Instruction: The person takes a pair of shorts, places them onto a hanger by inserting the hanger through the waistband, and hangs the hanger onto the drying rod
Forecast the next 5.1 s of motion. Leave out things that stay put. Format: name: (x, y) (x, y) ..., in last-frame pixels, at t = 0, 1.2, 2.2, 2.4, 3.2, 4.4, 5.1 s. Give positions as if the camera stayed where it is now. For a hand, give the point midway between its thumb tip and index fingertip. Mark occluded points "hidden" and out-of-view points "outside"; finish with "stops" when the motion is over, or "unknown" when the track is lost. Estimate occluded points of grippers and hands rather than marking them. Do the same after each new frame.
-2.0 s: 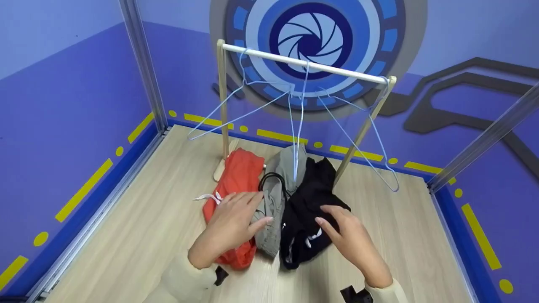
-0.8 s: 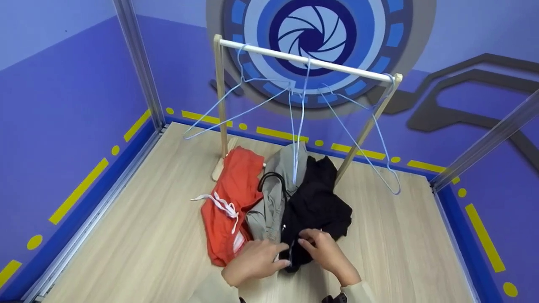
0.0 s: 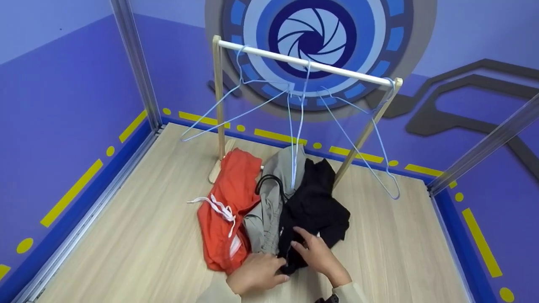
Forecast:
black shorts with white drawstring: (312, 212) (312, 213) (308, 216) (307, 217) (306, 221) (300, 226) (293, 224)
left hand: (290, 276) (293, 271) (287, 265) (285, 259) (287, 257) (269, 229) (255, 207)
right hand: (295, 237) (304, 231) (325, 220) (332, 218) (336, 216) (355, 217) (358, 216)

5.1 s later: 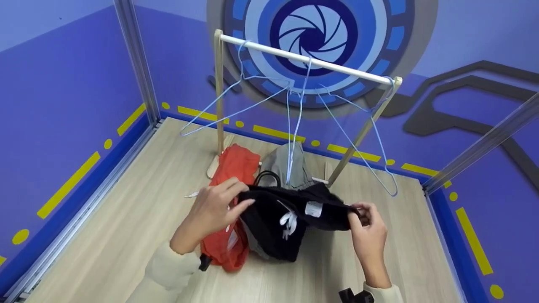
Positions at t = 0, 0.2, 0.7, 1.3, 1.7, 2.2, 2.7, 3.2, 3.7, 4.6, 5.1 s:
black shorts with white drawstring: (291, 219) (289, 219) (287, 220) (283, 228) (281, 232) (281, 233) (281, 234) (286, 235) (289, 236) stops
left hand: (254, 201) (250, 196) (246, 192) (243, 197) (246, 202) (244, 203) (249, 205) (257, 210) (265, 211) (271, 212) (270, 212)
right hand: (355, 212) (356, 211) (351, 214) (336, 221) (328, 224) (327, 227) (321, 231) (321, 238) (314, 242) (314, 245) (327, 232)

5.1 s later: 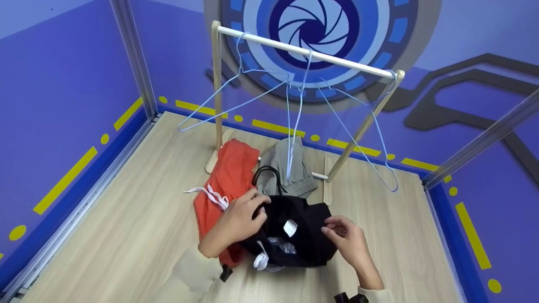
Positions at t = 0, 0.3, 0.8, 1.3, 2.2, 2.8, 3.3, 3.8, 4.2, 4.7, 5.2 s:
right hand: (327, 227) (338, 219) (365, 208) (385, 202) (388, 192) (378, 188) (375, 182) (378, 177) stops

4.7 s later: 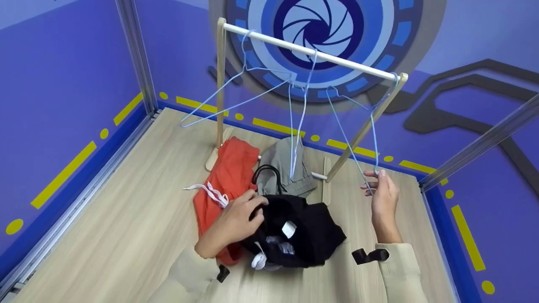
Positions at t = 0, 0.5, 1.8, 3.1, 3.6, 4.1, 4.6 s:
blue wire hanger: (360, 134) (362, 134) (372, 131) (374, 152) (381, 152) (371, 152) (356, 152)
right hand: (377, 175) (380, 176) (389, 187) (394, 217) (398, 226) (395, 225) (388, 227)

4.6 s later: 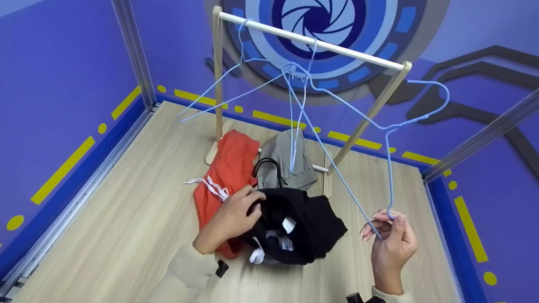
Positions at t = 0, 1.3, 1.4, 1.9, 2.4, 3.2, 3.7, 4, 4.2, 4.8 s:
black shorts with white drawstring: (291, 226) (284, 222) (283, 221) (280, 219) (277, 218) (276, 219) (278, 219) (279, 220) (280, 221) (284, 222)
blue wire hanger: (357, 145) (322, 169) (320, 172) (316, 182) (318, 192) (308, 205) (298, 209) (293, 210) (287, 212) (281, 214)
left hand: (265, 205) (253, 192) (251, 191) (244, 185) (238, 182) (238, 182) (243, 184) (246, 186) (249, 187) (254, 190)
right hand: (390, 221) (379, 229) (379, 229) (381, 231) (392, 235) (388, 240) (375, 239) (370, 240) (366, 241) (360, 244)

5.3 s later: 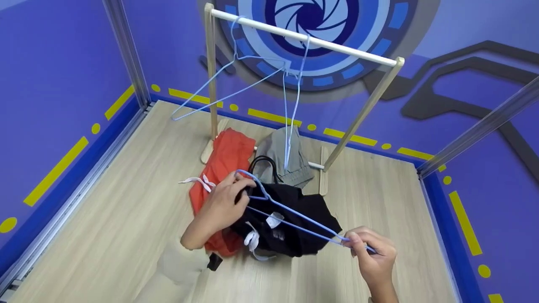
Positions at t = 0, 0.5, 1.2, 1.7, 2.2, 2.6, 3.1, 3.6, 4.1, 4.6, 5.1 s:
blue wire hanger: (273, 211) (273, 211) (272, 212) (274, 210) (274, 211) (274, 210) (274, 205) (276, 204) (277, 204) (276, 201) (274, 199)
left hand: (253, 191) (261, 199) (263, 204) (262, 200) (260, 201) (261, 200) (259, 197) (262, 196) (263, 196) (263, 195) (259, 193)
right hand: (352, 240) (352, 238) (352, 237) (355, 238) (360, 238) (375, 236) (353, 228) (304, 250) (293, 259) (294, 256) (312, 247)

